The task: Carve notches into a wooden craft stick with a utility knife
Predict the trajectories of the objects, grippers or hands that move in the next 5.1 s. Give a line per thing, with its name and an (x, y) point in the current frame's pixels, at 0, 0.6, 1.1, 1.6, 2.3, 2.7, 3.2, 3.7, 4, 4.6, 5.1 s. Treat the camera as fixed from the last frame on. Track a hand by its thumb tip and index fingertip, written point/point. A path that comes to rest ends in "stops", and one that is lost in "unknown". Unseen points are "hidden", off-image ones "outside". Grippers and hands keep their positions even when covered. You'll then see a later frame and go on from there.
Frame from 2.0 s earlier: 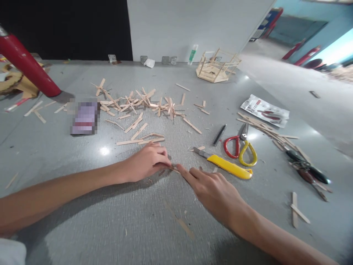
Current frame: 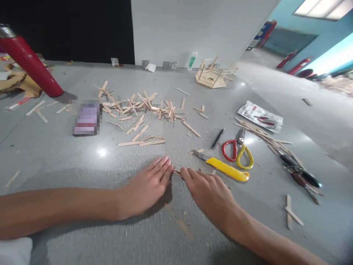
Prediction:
wooden craft stick: (176, 172) (175, 172) (176, 171) (175, 172) (179, 173) (169, 165) stops
left hand: (163, 183)/(173, 168) (164, 182)/(172, 168) (163, 181)/(171, 167) (163, 181)/(171, 167) (173, 166)/(170, 167) (170, 163)/(158, 175) (169, 163)/(156, 173) stops
right hand: (194, 179)/(185, 181) (193, 177)/(186, 181) (194, 178)/(187, 180) (195, 179)/(188, 181) (195, 177)/(188, 176) (185, 171)/(175, 162) (187, 173)/(177, 162) (190, 172)/(177, 162) (185, 170)/(174, 160) stops

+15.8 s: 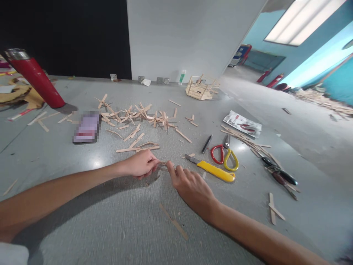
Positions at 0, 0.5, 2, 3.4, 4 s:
wooden craft stick: (162, 164) (164, 165) (165, 164) (164, 163) (181, 179)
left hand: (165, 164)/(151, 173) (164, 164)/(152, 173) (162, 163)/(150, 173) (166, 163)/(154, 174) (182, 187)/(170, 199)
right hand: (179, 173)/(169, 164) (183, 175)/(169, 163) (178, 174)/(167, 166) (181, 171)/(169, 161) (188, 179)/(198, 161)

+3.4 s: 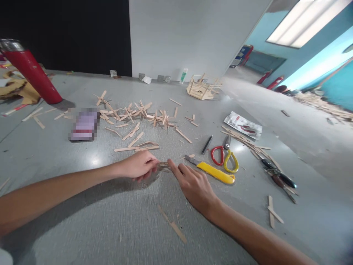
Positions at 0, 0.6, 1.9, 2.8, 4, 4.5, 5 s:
wooden craft stick: (163, 164) (182, 182) (191, 197) (180, 178) (169, 172) (167, 170) (167, 167)
small slim yellow utility knife: hidden hidden hidden (183, 185) (171, 175) (170, 174) (182, 172)
left hand: (166, 164)/(154, 174) (182, 190)/(169, 203) (174, 202)/(170, 196) (174, 171)/(162, 194) (167, 172)/(155, 184) (166, 170)/(156, 179) (164, 168)/(157, 178)
right hand: (181, 172)/(169, 162) (189, 182)/(200, 164) (193, 200)/(183, 197) (189, 185)/(189, 185) (187, 180)/(181, 186) (175, 174)/(177, 178) (191, 177)/(188, 184)

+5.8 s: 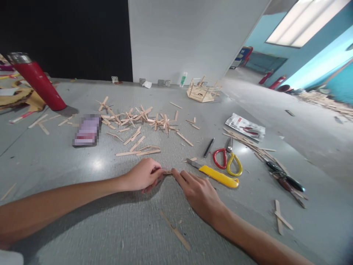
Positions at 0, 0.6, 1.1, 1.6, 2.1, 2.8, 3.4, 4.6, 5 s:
left hand: (170, 171)/(159, 182) (166, 175)/(155, 185) (166, 174)/(153, 184) (165, 174)/(153, 184) (166, 173)/(154, 182) (166, 171)/(155, 180) (164, 168)/(150, 177) (164, 166)/(153, 175) (162, 170)/(155, 178)
right hand: (185, 181)/(172, 171) (185, 183)/(174, 180) (178, 177)/(174, 175) (178, 178)/(171, 173) (174, 170)/(176, 172) (185, 175)/(178, 174) (182, 177)/(170, 169) (179, 173)/(172, 165) (178, 173)/(177, 178)

